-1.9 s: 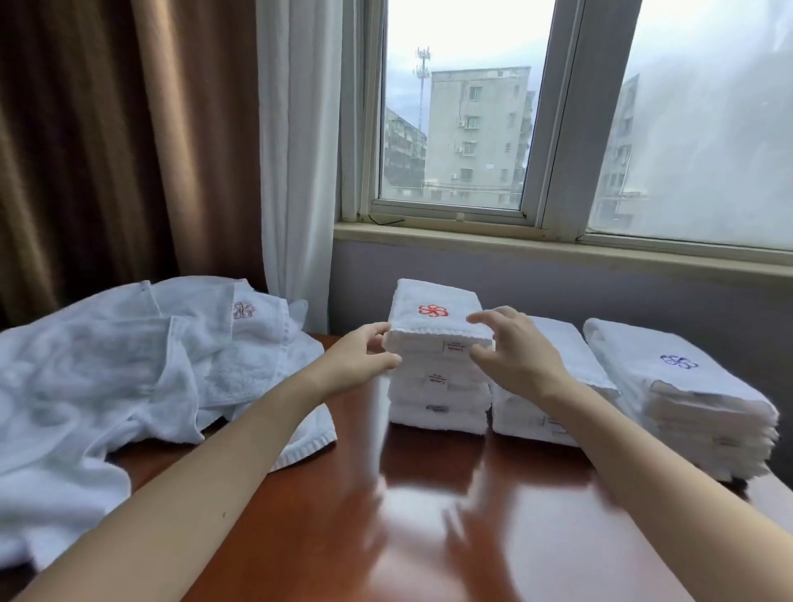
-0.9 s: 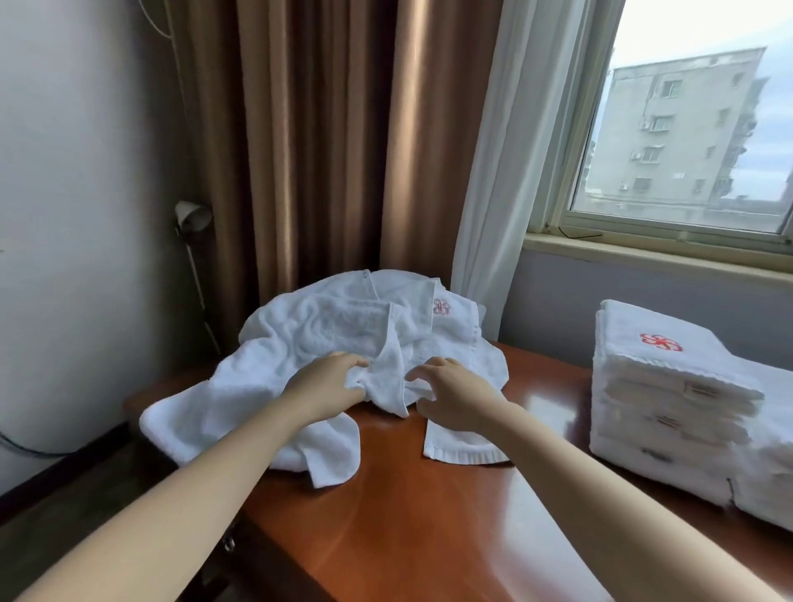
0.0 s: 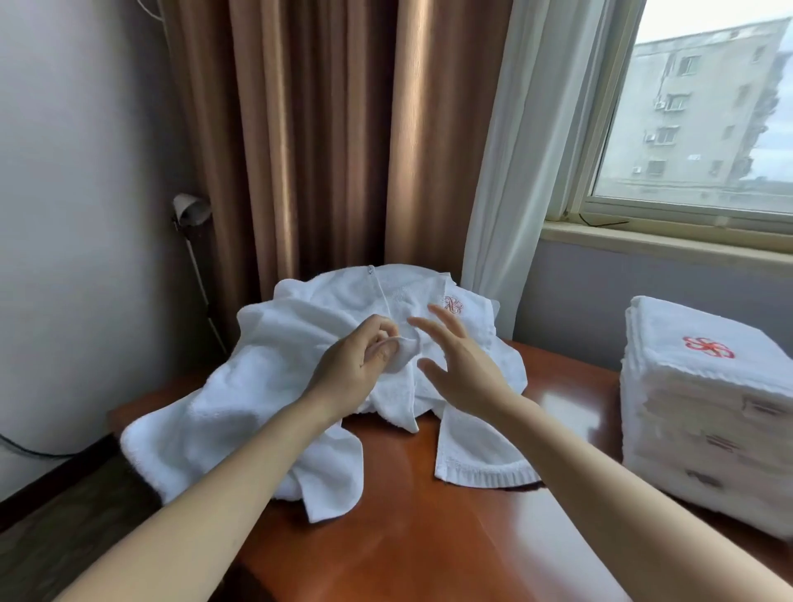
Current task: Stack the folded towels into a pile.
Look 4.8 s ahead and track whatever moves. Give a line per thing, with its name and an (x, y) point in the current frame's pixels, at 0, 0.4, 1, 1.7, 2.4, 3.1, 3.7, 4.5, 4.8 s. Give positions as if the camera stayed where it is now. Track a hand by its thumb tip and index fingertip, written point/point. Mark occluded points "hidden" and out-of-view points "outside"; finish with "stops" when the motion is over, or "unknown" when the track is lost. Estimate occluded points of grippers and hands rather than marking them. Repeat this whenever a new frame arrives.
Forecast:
white towel with red flower emblem: (283, 385) (297, 380) (487, 523) outside outside outside outside outside outside
left hand: (395, 340)/(395, 342) (441, 339)/(436, 340) (766, 442)/(748, 434) outside outside outside outside/(715, 575) outside outside
right hand: (419, 359)/(407, 316) (492, 359)/(484, 374) outside unknown

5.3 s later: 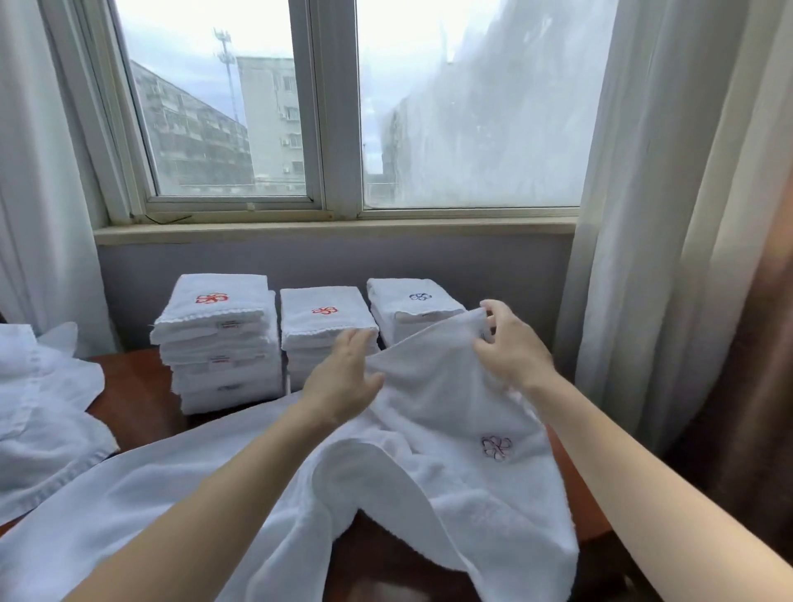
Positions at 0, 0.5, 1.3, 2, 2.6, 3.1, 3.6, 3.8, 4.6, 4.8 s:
white towel with red flower emblem: (353, 459) (307, 489) (246, 488) (195, 541) (219, 503) (278, 496) (278, 525) (277, 513) (286, 475) (296, 466)
left hand: (380, 372)/(375, 333) (416, 465)/(409, 417) outside/(386, 547) (391, 500)/(365, 500) (344, 371)/(324, 383) (372, 369)/(351, 384) (387, 438)/(325, 463) (355, 448)/(304, 455) (391, 441)/(386, 441) (404, 435)/(397, 434)
right hand: (480, 338)/(478, 307) (443, 444)/(437, 441) (424, 457)/(406, 445) (385, 599)/(383, 491) (500, 391)/(491, 395) (537, 307)/(542, 310) (500, 406)/(500, 405) (494, 442)/(486, 435) (500, 416)/(500, 410) (507, 413)/(508, 405)

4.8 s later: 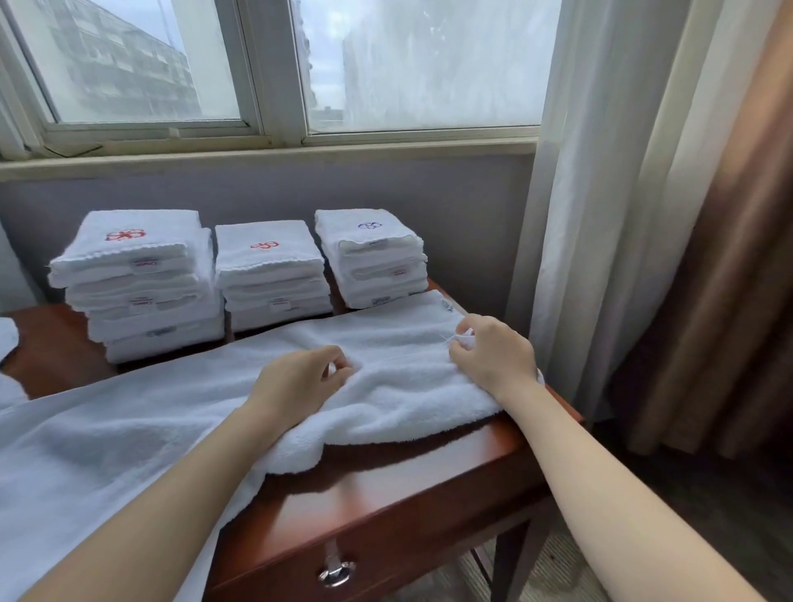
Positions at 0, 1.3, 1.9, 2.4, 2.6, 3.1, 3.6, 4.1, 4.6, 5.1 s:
white towel with red flower emblem: (235, 403) (256, 449) (239, 464) (263, 417) (235, 423) (241, 438) (232, 453) (219, 464) (272, 424) (269, 429)
left hand: (350, 364)/(344, 365) (80, 562)/(92, 557) outside/(7, 594) outside outside outside outside outside (129, 423)/(122, 395) (98, 432)/(102, 425)
right hand: (456, 336)/(458, 329) outside/(68, 599) (55, 567)/(57, 549) (37, 484)/(111, 474) (65, 493)/(120, 478) (70, 484)/(128, 480) (69, 470)/(122, 464) (152, 381)/(160, 409) (259, 371)/(260, 384) (241, 383)/(256, 399)

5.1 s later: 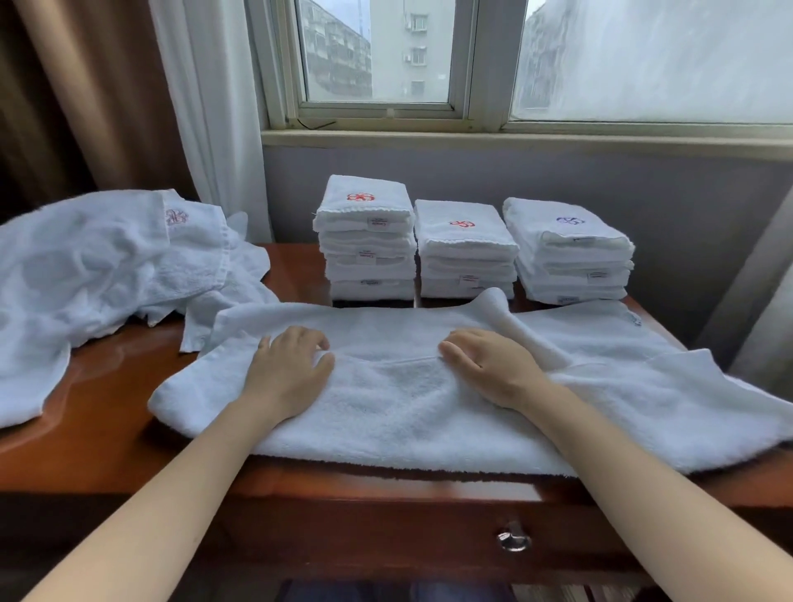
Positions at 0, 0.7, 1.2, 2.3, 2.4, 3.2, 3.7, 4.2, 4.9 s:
white towel with red flower emblem: (452, 391) (429, 399) (426, 395) (412, 358) (413, 365) (451, 394) (419, 396) (473, 400) (556, 391)
left hand: (329, 349)/(327, 345) (213, 368)/(205, 364) (270, 378)/(248, 348) (260, 280)/(269, 276) (247, 290)/(258, 283) (330, 369)/(347, 358) (560, 363)/(542, 326) (577, 341)/(560, 337) (671, 270)/(709, 271)
right hand: (443, 343)/(447, 361) (362, 363)/(380, 365) (371, 367)/(369, 348) (442, 273)/(436, 262) (443, 278)/(436, 269) (466, 390)/(447, 368) (607, 353)/(592, 330) (670, 352)/(650, 331) (714, 299)/(715, 307)

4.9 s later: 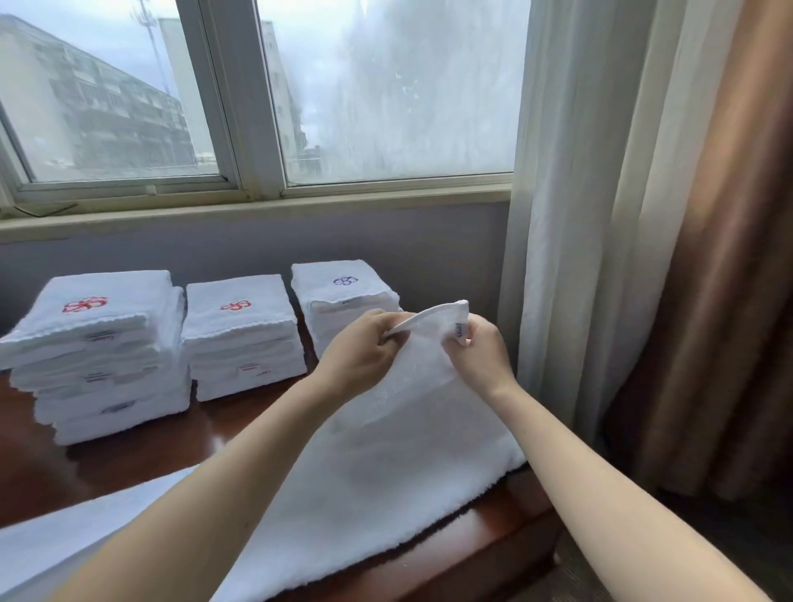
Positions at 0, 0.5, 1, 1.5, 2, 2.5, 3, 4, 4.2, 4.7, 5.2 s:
white towel with red flower emblem: (335, 478) (277, 508) (272, 493) (275, 491) (266, 500) (224, 524) (216, 517) (176, 539) (172, 546) (171, 547) (274, 496)
left hand: (403, 324)/(429, 320) (458, 425)/(466, 430) (428, 421)/(430, 398) (436, 434)/(423, 379) (376, 420)/(368, 423) (265, 486)/(262, 440) (135, 539)/(137, 485) outside outside outside (137, 436)/(167, 417)
right hand: (452, 335)/(451, 344) (508, 384)/(492, 378) (481, 389)/(484, 375) (466, 366)/(472, 375) (426, 391)/(427, 362) (291, 474)/(298, 430) (231, 491)/(242, 439) outside outside outside (238, 465)/(198, 438)

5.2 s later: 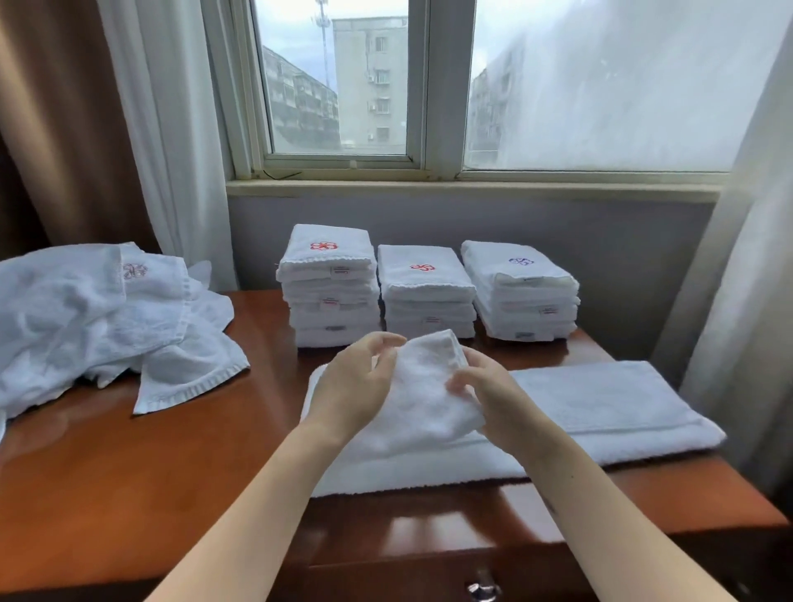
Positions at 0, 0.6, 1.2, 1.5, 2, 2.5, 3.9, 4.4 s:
white towel with red flower emblem: (483, 422) (493, 425) (430, 421) (430, 421) (396, 426) (393, 423) (304, 425) (312, 432)
left hand: (391, 345)/(407, 338) (444, 418)/(436, 378) (365, 415)/(338, 368) (366, 410)/(336, 371) (498, 407)/(487, 371) (502, 404)/(494, 380) (249, 385)/(232, 358) (287, 372)/(303, 351)
right hand: (450, 391)/(422, 361) (474, 400)/(470, 362) (384, 407)/(385, 372) (404, 392)/(400, 373) (542, 392)/(570, 361) (546, 386)/(558, 351) (287, 372)/(279, 345) (319, 404)/(327, 368)

